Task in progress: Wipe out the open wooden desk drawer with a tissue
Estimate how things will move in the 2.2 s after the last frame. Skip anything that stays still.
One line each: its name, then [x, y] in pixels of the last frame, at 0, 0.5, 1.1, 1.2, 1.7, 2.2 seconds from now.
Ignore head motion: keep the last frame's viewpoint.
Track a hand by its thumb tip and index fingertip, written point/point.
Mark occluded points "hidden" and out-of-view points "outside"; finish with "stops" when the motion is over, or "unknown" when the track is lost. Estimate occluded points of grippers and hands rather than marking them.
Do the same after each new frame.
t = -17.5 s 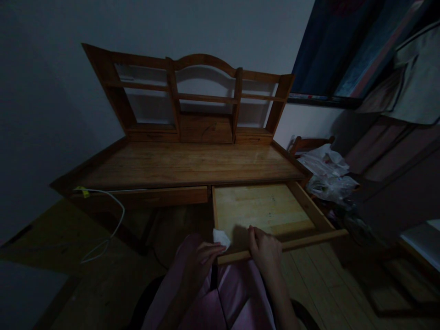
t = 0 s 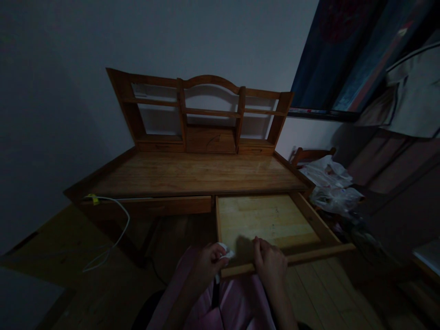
white tissue: [225, 251] [226, 253] [222, 228] [222, 223] [222, 214] [221, 214]
left hand: [229, 259]/[227, 258] [229, 260]/[228, 259] [225, 228]/[224, 227] [223, 223]/[223, 222] [223, 212]/[221, 210] [222, 210]/[220, 208]

